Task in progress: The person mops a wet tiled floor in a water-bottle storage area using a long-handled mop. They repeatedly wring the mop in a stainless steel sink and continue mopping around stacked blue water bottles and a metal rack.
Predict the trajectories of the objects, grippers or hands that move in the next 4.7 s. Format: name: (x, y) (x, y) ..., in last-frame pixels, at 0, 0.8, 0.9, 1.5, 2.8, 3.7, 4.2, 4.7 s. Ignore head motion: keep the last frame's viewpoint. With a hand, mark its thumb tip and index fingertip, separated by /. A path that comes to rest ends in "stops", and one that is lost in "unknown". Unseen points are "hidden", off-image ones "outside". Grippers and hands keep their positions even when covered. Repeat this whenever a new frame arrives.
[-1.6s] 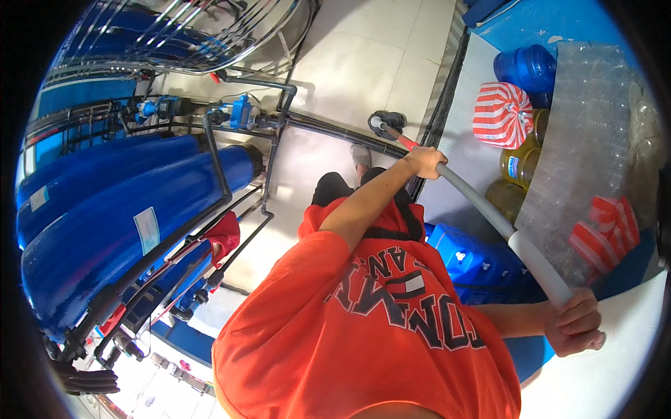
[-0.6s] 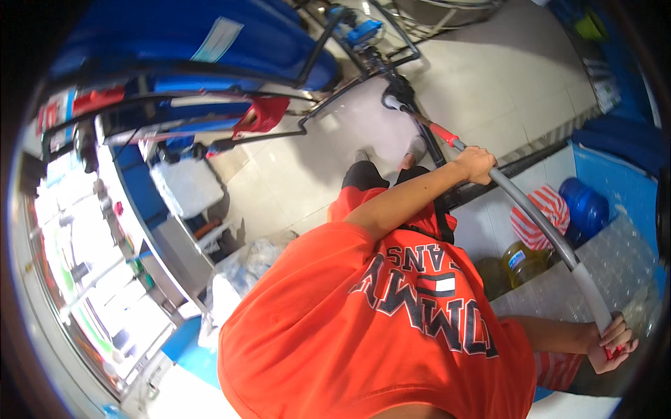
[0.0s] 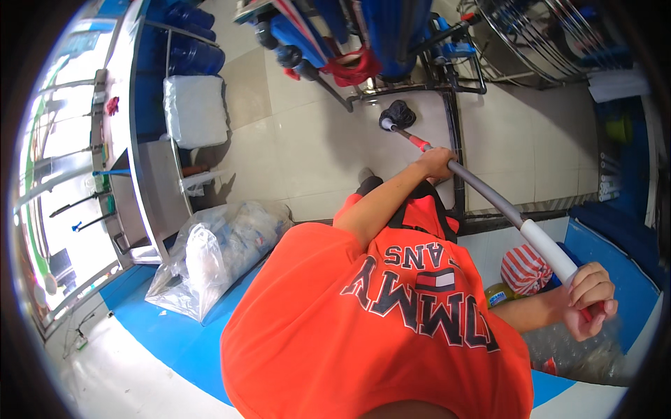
long-handled mop with grey and red handle: (430, 150) (231, 113) (226, 109) (149, 70) (148, 11) (118, 17) (186, 63) (129, 76)
left hand: (450, 171)/(449, 167) (284, 115)/(273, 111) (279, 115)/(267, 109) (157, 92)/(159, 86) (138, 35)/(137, 34) (172, 14)/(167, 12) (190, 53)/(192, 54) (200, 66)/(199, 72)
right hand: (593, 319)/(609, 305) (227, 192)/(200, 194) (219, 188)/(193, 187) (156, 120)/(141, 122) (144, 50)/(145, 47) unknown

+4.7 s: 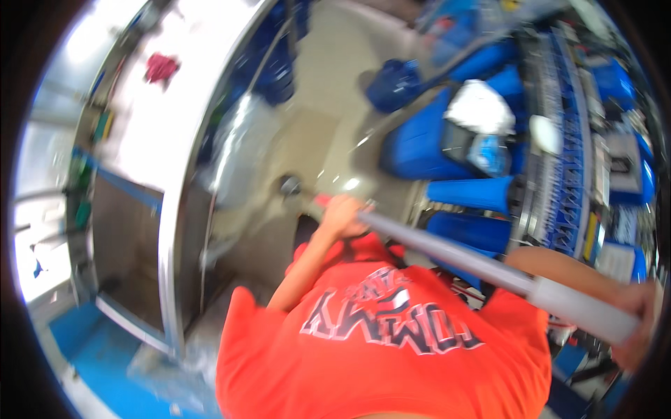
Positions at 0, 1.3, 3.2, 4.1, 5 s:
long-handled mop with grey and red handle: (333, 204) (346, 291) (86, 384) (42, 237) (38, 278)
left hand: (369, 217)/(359, 217) (406, 308)/(386, 285) unknown

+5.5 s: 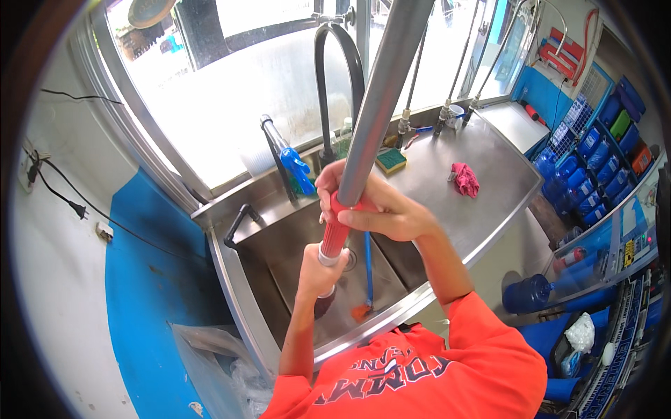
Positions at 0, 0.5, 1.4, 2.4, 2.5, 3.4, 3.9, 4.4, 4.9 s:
long-handled mop with grey and red handle: (341, 215) (320, 202) (303, 232) (276, 263) (279, 267) (261, 268) (315, 206) (319, 189) (347, 220)
left hand: (349, 254)/(340, 260) (342, 239)/(334, 248) (333, 250)/(326, 259) (317, 273)/(303, 281) (315, 269)/(306, 279) (306, 274)/(291, 284) (335, 280)/(323, 286) (341, 254)/(338, 260) (362, 258)/(353, 265)
right hand: (338, 216)/(316, 184) (272, 157)/(286, 128) (258, 207)/(257, 157) (243, 281)/(218, 272) (226, 272)/(210, 263) (207, 264)/(202, 241) (289, 254)/(298, 245) (295, 211)/(301, 218) (328, 236)/(328, 233)

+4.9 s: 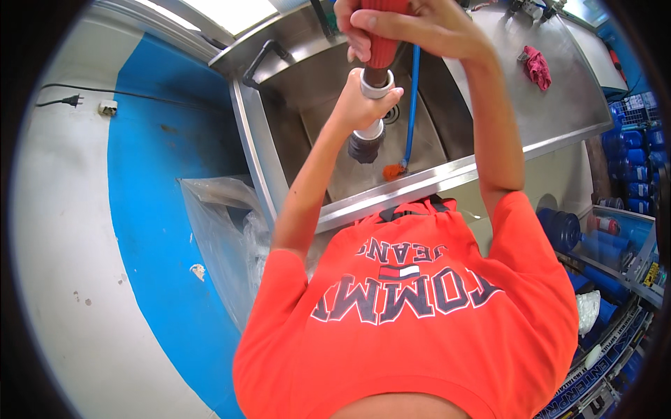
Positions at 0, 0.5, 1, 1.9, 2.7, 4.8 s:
long-handled mop with grey and red handle: (384, 31) (410, 53) (428, 53) (426, 9) (433, 49) (436, 330)
left hand: (402, 94)/(389, 101) (424, 89)/(410, 97) (433, 84)/(424, 91) (443, 76)/(438, 83) (434, 63)/(433, 77) (422, 310)/(411, 310)
right hand: (344, 25)/(347, 28) outside/(399, 4) outside/(429, 10) (418, 8)/(437, 15) outside outside/(505, 396)

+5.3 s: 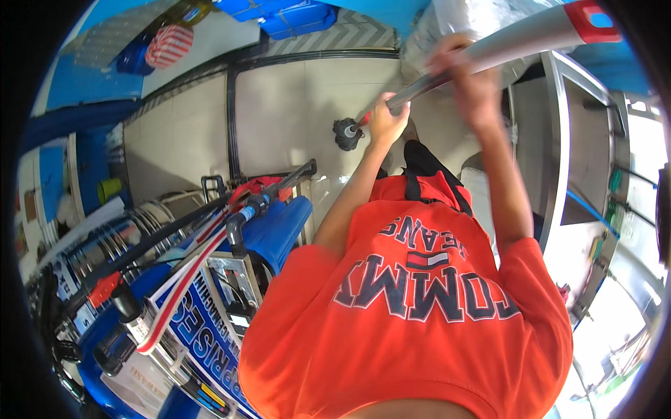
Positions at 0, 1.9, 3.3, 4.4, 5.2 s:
long-handled mop with grey and red handle: (380, 112) (193, 60) outside (322, 6) (438, 151)
left hand: (407, 106)/(395, 96) (236, 35)/(233, 35) (244, 9)/(241, 14) (318, 4)/(318, 9) (399, 134)/(392, 142)

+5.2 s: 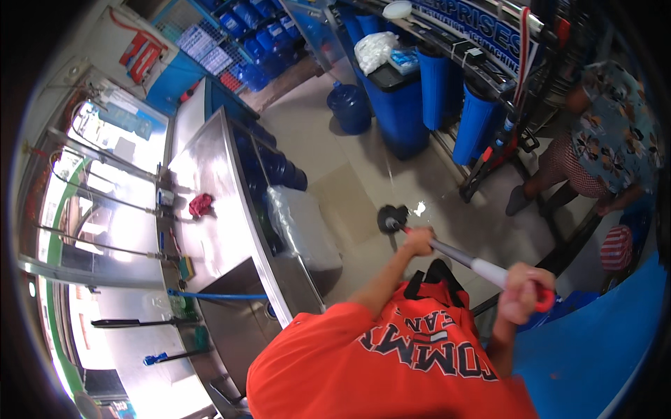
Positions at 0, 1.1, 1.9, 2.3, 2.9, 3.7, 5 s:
long-handled mop with grey and red handle: (415, 237) (465, 211) (445, 162) (365, 154) (293, 120) (266, 71) (262, 39)
left hand: (429, 247)/(430, 238) (472, 234)/(474, 217) (471, 204)/(473, 198) (417, 179)/(414, 177) (320, 146)/(313, 143) (290, 89)/(288, 89) (293, 46)/(295, 42)
right hand: (524, 285)/(529, 277) (585, 219)/(579, 216) (558, 214)/(550, 207) (492, 93)/(471, 92) (300, 113)/(297, 110) (250, 67)/(246, 62) outside

